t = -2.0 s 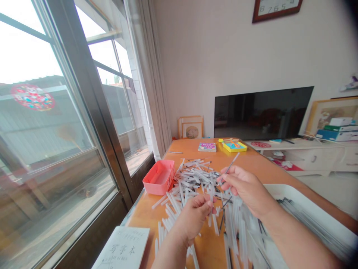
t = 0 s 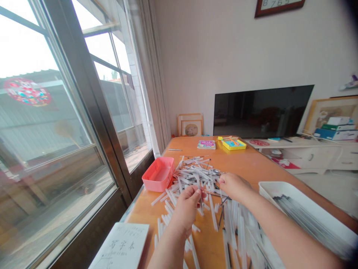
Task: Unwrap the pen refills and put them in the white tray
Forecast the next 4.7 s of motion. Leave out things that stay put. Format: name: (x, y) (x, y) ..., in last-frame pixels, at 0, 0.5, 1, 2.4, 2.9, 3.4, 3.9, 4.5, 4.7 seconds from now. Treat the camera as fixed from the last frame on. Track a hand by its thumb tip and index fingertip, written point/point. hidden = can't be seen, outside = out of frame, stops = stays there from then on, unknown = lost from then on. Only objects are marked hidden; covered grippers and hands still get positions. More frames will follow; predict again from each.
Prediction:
translucent pen barrel: (200, 191) (198, 189) (204, 196) (219, 199) (222, 200) (218, 196) stops
left hand: (203, 190)/(205, 192) (203, 189)/(203, 192) (208, 194)/(208, 200) (221, 206)/(222, 211) (225, 209)/(222, 217) (218, 203)/(218, 210) (219, 204)/(219, 211) stops
right hand: (225, 186)/(223, 188) (219, 187)/(218, 186) (222, 185)/(220, 184) (228, 192)/(223, 192) (229, 194)/(226, 196) (223, 187)/(228, 196) (222, 185)/(231, 197) stops

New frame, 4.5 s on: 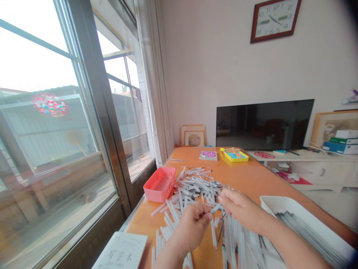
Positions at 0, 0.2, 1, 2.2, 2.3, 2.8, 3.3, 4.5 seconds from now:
translucent pen barrel: (215, 209) (216, 209) (219, 209) (215, 209) (215, 208) (189, 198) (187, 198) (184, 199)
left hand: (217, 216)/(216, 223) (217, 217)/(216, 222) (215, 217)/(214, 219) (211, 219)/(213, 224) (211, 218)/(214, 222) (196, 197)/(193, 201) (191, 195)/(190, 200) (185, 194)/(185, 198)
right hand: (219, 197)/(227, 209) (219, 196)/(229, 209) (222, 196)/(231, 208) (217, 198)/(226, 209) (217, 197)/(226, 208) (227, 195)/(226, 199) (229, 200)/(226, 202) (222, 215)/(219, 217)

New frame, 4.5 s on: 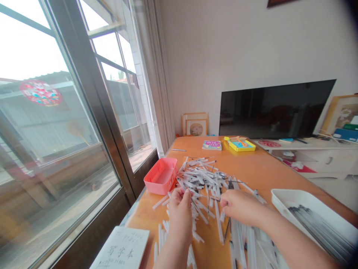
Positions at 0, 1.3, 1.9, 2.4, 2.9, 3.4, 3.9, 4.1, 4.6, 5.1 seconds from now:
translucent pen barrel: (187, 194) (186, 190) (193, 193) (194, 193) (195, 195) (196, 194) (201, 196) (211, 199) (304, 191) (355, 242)
translucent pen cap: hidden (211, 205) (208, 201) (206, 199) (206, 199) (208, 198) (215, 200) hidden hidden hidden
left hand: (189, 189)/(189, 193) (186, 186)/(186, 190) (194, 189)/(192, 195) (195, 189)/(194, 196) (194, 190)/(194, 197) (195, 189)/(194, 195) (194, 189)/(194, 192) (202, 192)/(200, 193) (206, 192)/(205, 194) (201, 191)/(199, 193)
right hand: (229, 210)/(226, 212) (212, 209)/(211, 213) (212, 206)/(213, 212) (210, 203)/(215, 212) (210, 204)/(214, 212) (212, 202)/(214, 209) (219, 201)/(220, 207) (221, 201)/(220, 209) (304, 203)/(297, 202) unknown

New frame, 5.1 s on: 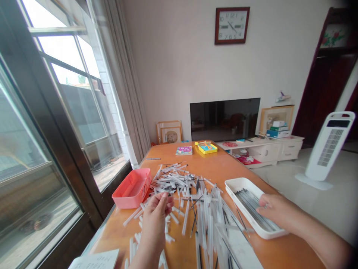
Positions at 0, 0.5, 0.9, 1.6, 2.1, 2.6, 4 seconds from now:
thin black pen refill: hidden hidden hidden (193, 202) (194, 192) (193, 184) (185, 194)
left hand: (167, 195)/(168, 197) (165, 195)/(164, 197) (158, 195)/(158, 198) (167, 214)/(173, 206) (172, 217)/(180, 215) (177, 215)/(183, 214) (182, 202)/(186, 202)

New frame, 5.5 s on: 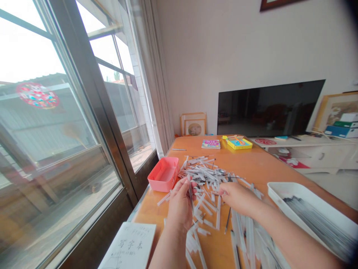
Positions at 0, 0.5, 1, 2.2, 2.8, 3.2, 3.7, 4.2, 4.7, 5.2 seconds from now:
thin black pen refill: (191, 197) (186, 194) (184, 192) (186, 193) (199, 200) (202, 202) (206, 202) hidden hidden hidden
translucent pen barrel: (190, 191) (185, 188) (183, 187) (185, 188) (198, 195) (201, 197) (205, 198) (238, 199) (239, 201) (239, 203)
left hand: (190, 180)/(191, 179) (185, 179)/(185, 177) (183, 179)/(184, 178) (185, 179)/(186, 178) (198, 183)/(201, 184) (200, 183)/(201, 183) (203, 184)/(204, 182) (236, 202)/(239, 205) (241, 206)/(243, 209) (242, 206)/(243, 213)
right hand: (226, 196)/(222, 197) (207, 187)/(203, 189) (193, 194)/(192, 194) (200, 197)/(199, 198) (217, 195)/(216, 198) (231, 202)/(227, 205) (230, 210)/(227, 207) (249, 197)/(242, 193) (249, 202)/(242, 200) (247, 203)/(242, 205)

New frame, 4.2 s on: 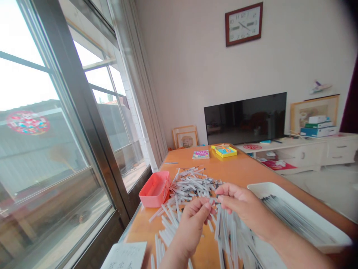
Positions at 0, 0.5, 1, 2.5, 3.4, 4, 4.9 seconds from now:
translucent pen barrel: (213, 202) (215, 203) (214, 205) (215, 210) (216, 211) stops
left hand: (210, 204)/(214, 207) (214, 207)/(219, 211) (215, 207)/(219, 214) (215, 213)/(218, 222) (217, 214)/(219, 225) (217, 213)/(219, 225) (218, 218)/(218, 229)
right hand: (221, 199)/(217, 196) (222, 203)/(217, 202) (220, 204)/(217, 207) (218, 200)/(224, 213) (217, 205)/(228, 217) (218, 205)/(227, 216) (220, 203)/(230, 212)

